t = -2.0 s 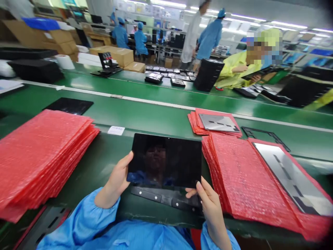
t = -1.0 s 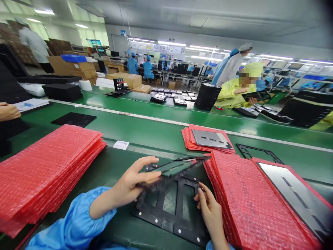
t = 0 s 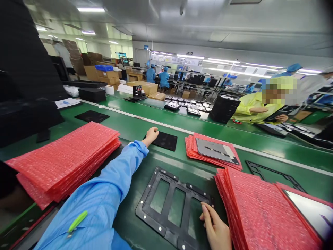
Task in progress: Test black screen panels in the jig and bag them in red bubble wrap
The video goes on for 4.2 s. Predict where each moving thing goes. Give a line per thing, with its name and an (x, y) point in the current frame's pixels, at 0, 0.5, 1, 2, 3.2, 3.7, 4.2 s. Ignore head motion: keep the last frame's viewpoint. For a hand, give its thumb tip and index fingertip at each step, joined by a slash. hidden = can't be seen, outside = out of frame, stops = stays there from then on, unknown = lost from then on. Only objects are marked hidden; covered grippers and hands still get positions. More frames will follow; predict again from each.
black screen panel: (163, 141) (128, 124) stops
stack of red bubble wrap bags: (212, 153) (212, 153) (212, 153) (212, 153) (174, 137) (170, 135) (163, 127)
black screen panel with silver back: (217, 151) (217, 151) (217, 151) (217, 151) (177, 133) (170, 130) (161, 125)
left hand: (161, 130)/(160, 128) (174, 150)/(174, 150) stops
right hand: (203, 210)/(201, 205) (206, 208)/(211, 201) (209, 207)/(209, 197) (209, 208)/(210, 196) (197, 135)/(199, 135) unknown

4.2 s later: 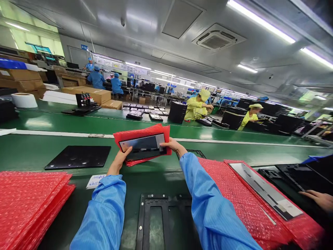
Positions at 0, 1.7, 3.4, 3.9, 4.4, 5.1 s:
stack of red bubble wrap bags: (143, 146) (229, 185) (245, 198) stops
black screen panel with silver back: (143, 146) (262, 186) hidden (255, 188) outside (192, 222)
black plastic frame: (196, 154) hidden (165, 185) (176, 228) (163, 244) hidden
right hand: (160, 140)/(159, 140) (264, 200)/(250, 191) unknown

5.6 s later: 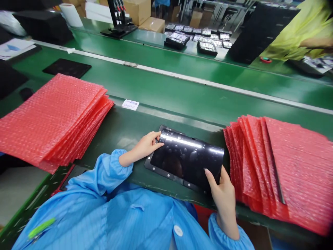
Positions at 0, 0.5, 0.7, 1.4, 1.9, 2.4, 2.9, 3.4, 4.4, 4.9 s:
black screen panel with silver back: (187, 158) (187, 158) (186, 158) (178, 157) (175, 156) (173, 153) (175, 153) (172, 154) (162, 139) (163, 113)
left hand: (163, 143)/(163, 136) (162, 145)/(162, 135) (162, 146)/(161, 137) (160, 143)/(161, 137) (159, 161)/(162, 138) (163, 155)/(162, 137) (169, 145)/(170, 143) (154, 138)/(158, 133) (165, 149)/(170, 143) unknown
right hand: (206, 169)/(217, 158) (206, 170)/(217, 161) (206, 170)/(215, 161) (203, 168)/(207, 157) (201, 178)/(210, 157) (183, 149)/(186, 140) (210, 148)/(206, 143) (239, 170)/(229, 154) (261, 177)/(247, 157) outside/(283, 212)

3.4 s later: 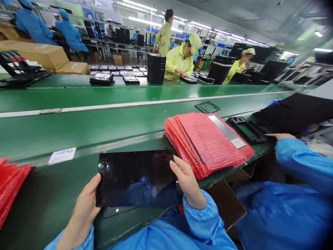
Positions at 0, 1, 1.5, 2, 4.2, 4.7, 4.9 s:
black screen panel with silver back: (138, 178) (119, 171) (112, 145) (107, 126) (64, 133) stops
left hand: (104, 177)/(107, 169) (107, 185)/(109, 176) unknown
right hand: (170, 161)/(164, 153) (181, 158)/(172, 149) (213, 176)/(195, 172) (213, 146)/(218, 142) (176, 160)/(166, 154) (178, 156)/(168, 156) (177, 157)/(172, 157)

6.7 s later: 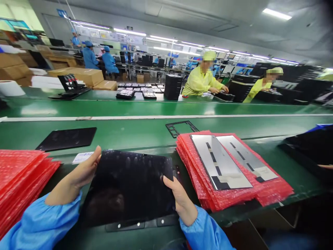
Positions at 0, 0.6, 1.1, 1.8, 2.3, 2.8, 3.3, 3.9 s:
black screen panel with silver back: (130, 186) (139, 176) (147, 170) (150, 165) (171, 151) (152, 189) (152, 194) (152, 193)
black plastic frame: (182, 128) (180, 128) (166, 131) (116, 168) (146, 194) hidden hidden hidden
left hand: (103, 146)/(117, 163) (171, 127)/(162, 123) (159, 125)/(155, 123) (110, 163)/(115, 156) (122, 187)/(123, 180) (122, 180)/(128, 172) (124, 188)/(125, 180) (124, 189)/(124, 178)
right hand: (162, 178)/(158, 173) (174, 171)/(170, 166) (178, 170)/(174, 163) (178, 171)/(179, 160) (192, 167)/(192, 159) (171, 186)/(175, 173) (169, 189)/(176, 173) (170, 192)/(179, 175)

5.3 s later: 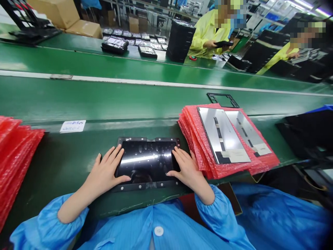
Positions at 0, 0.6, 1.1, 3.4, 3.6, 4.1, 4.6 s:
black screen panel with silver back: (148, 161) (148, 162) (141, 164) hidden (118, 106) stops
black screen panel with silver back: (223, 135) (223, 135) (223, 135) (223, 135) (221, 134) (237, 135) (151, 163)
left hand: (128, 174)/(123, 150) (128, 163)/(120, 147) (114, 156)/(118, 147) unknown
right hand: (168, 172)/(171, 151) (143, 151)/(146, 144) (167, 151)/(166, 145) (236, 151)/(245, 156) (234, 148)/(244, 151) (275, 146)/(260, 142) (184, 162)/(174, 170)

